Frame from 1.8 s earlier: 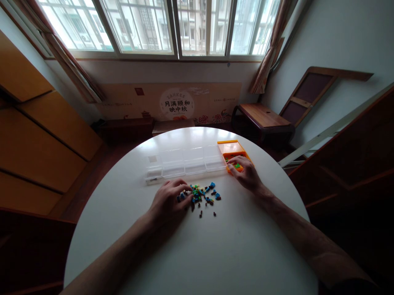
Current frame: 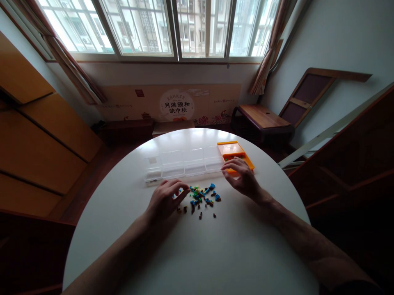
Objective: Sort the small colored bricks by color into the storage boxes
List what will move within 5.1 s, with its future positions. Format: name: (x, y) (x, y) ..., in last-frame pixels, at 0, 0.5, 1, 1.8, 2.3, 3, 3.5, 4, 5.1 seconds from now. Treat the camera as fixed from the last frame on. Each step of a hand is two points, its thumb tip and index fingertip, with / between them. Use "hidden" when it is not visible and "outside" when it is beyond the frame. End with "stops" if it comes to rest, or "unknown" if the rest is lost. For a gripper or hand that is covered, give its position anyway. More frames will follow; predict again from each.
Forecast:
small green brick: (189, 190) (202, 197) (203, 198) hidden hidden hidden hidden hidden hidden
small green brick: hidden hidden hidden hidden (191, 192) (196, 190) (204, 194) (233, 162) hidden
left hand: (188, 190)/(188, 193) (200, 199)/(198, 200) (200, 199)/(200, 200) (188, 194)/(189, 195) (189, 192)/(189, 194) (196, 191)/(196, 194) (203, 196)/(204, 198) (188, 187)/(189, 187) (193, 190)/(194, 191)
right hand: (224, 172)/(222, 173) (205, 204)/(205, 201) (205, 201)/(205, 200) (236, 161)/(238, 162) (226, 169)/(225, 170) (211, 192)/(210, 190) (206, 198)/(206, 198) (234, 163)/(233, 164) (228, 168)/(227, 169)

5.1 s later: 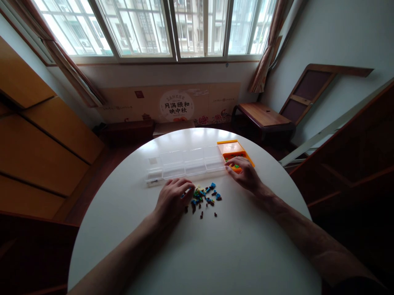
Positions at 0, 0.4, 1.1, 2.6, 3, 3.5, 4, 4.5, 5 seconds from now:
small green brick: hidden (193, 187) (201, 186) (232, 161) hidden hidden hidden hidden hidden
small green brick: hidden hidden hidden hidden hidden (191, 187) (204, 192) (212, 181) (234, 160)
left hand: (193, 190)/(194, 191) (191, 188)/(193, 189) (200, 187)/(199, 184) (185, 193)/(186, 191) (185, 190)/(186, 191) (190, 186)/(190, 188) (203, 194)/(201, 195) (196, 189)/(196, 190) (186, 189)/(188, 188)
right hand: (228, 167)/(227, 168) (225, 169)/(224, 170) (214, 185)/(212, 182) (233, 161)/(233, 160) (230, 163)/(230, 163) (220, 175)/(219, 175) (206, 195)/(207, 194) (215, 181)/(215, 183) (235, 160)/(235, 159)

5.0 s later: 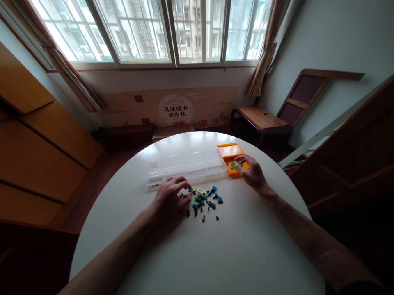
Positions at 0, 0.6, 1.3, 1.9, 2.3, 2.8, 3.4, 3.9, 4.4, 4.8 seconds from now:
small green brick: hidden hidden hidden hidden hidden hidden (192, 192) (199, 189) (207, 195) (234, 161)
left hand: (189, 193)/(190, 192) (192, 190)/(190, 191) (190, 190)/(193, 191) (192, 189)/(190, 191) (190, 189)/(190, 191) (190, 190)/(189, 190) (191, 189)/(191, 191) (198, 190)/(197, 193) (207, 198)/(208, 200) (194, 192)/(194, 194)
right hand: (236, 163)/(236, 162) (230, 167)/(230, 169) (226, 171)/(227, 173) (226, 172)/(227, 174) (226, 172)/(226, 175) (226, 172)/(227, 175) (226, 172)/(227, 175) (215, 190)/(214, 188) (211, 199)/(210, 198) (236, 162)/(234, 162)

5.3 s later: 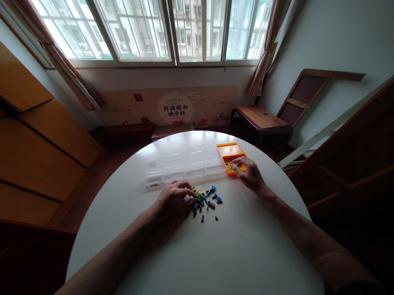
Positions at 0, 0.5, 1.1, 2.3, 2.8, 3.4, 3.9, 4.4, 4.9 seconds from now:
small green brick: hidden (196, 196) (199, 189) (235, 163) hidden hidden hidden hidden hidden
left hand: (195, 199)/(196, 198) (196, 199)/(196, 198) (198, 191)/(197, 192) (201, 191)/(201, 193) (203, 195)/(203, 195) (204, 194)/(204, 196) (197, 195)/(199, 195) (199, 196)/(200, 196) (198, 192)/(197, 193)
right hand: (233, 165)/(233, 166) (230, 167)/(229, 170) (213, 188)/(213, 185) (234, 163)/(235, 164) (208, 195)/(210, 192) (211, 191)/(211, 193) (239, 161)/(241, 162) (233, 165)/(234, 166) (226, 173)/(225, 174)

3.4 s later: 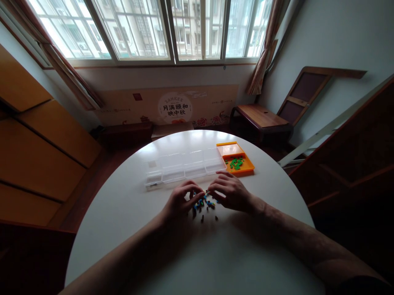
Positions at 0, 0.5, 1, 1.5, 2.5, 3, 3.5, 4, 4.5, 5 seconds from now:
small green brick: hidden hidden hidden (198, 191) (204, 198) (205, 198) (218, 179) (235, 164) hidden hidden
left hand: (203, 195)/(203, 196) (197, 196)/(198, 195) (199, 197)/(199, 196) (197, 192)/(196, 193) (202, 201)/(199, 199) (202, 201)/(200, 200) (200, 202)/(198, 202) (203, 205)/(199, 204) (203, 200)/(203, 199) (206, 198)/(205, 197)
right hand: (211, 191)/(211, 193) (239, 160)/(241, 161) (233, 164)/(234, 166) (226, 172)/(225, 174) (209, 202)/(209, 199) (209, 202)/(207, 199) (221, 180)/(220, 182) (235, 163)/(236, 162) (228, 169)/(226, 170) (209, 200)/(208, 197)

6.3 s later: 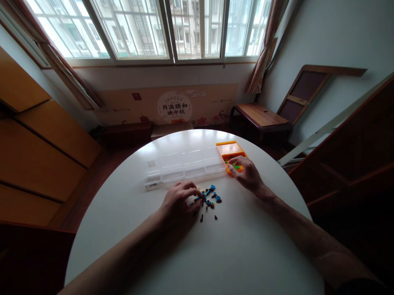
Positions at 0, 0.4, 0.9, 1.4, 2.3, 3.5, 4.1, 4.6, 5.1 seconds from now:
small green brick: hidden hidden (202, 198) (203, 195) (237, 160) hidden hidden hidden hidden
small green brick: hidden hidden hidden hidden hidden (210, 201) (237, 159) hidden hidden
left hand: (199, 199)/(201, 199) (199, 198)/(200, 199) (201, 198)/(201, 199) (201, 196)/(201, 197) (188, 189)/(190, 189) (185, 188)/(185, 191) stops
right hand: (229, 165)/(230, 165) (227, 168)/(227, 169) (225, 170)/(224, 171) (206, 203)/(206, 196) (236, 160)/(238, 160) (213, 203)/(212, 205) (237, 160)/(237, 161) (223, 178)/(221, 175) (214, 189)/(211, 189)

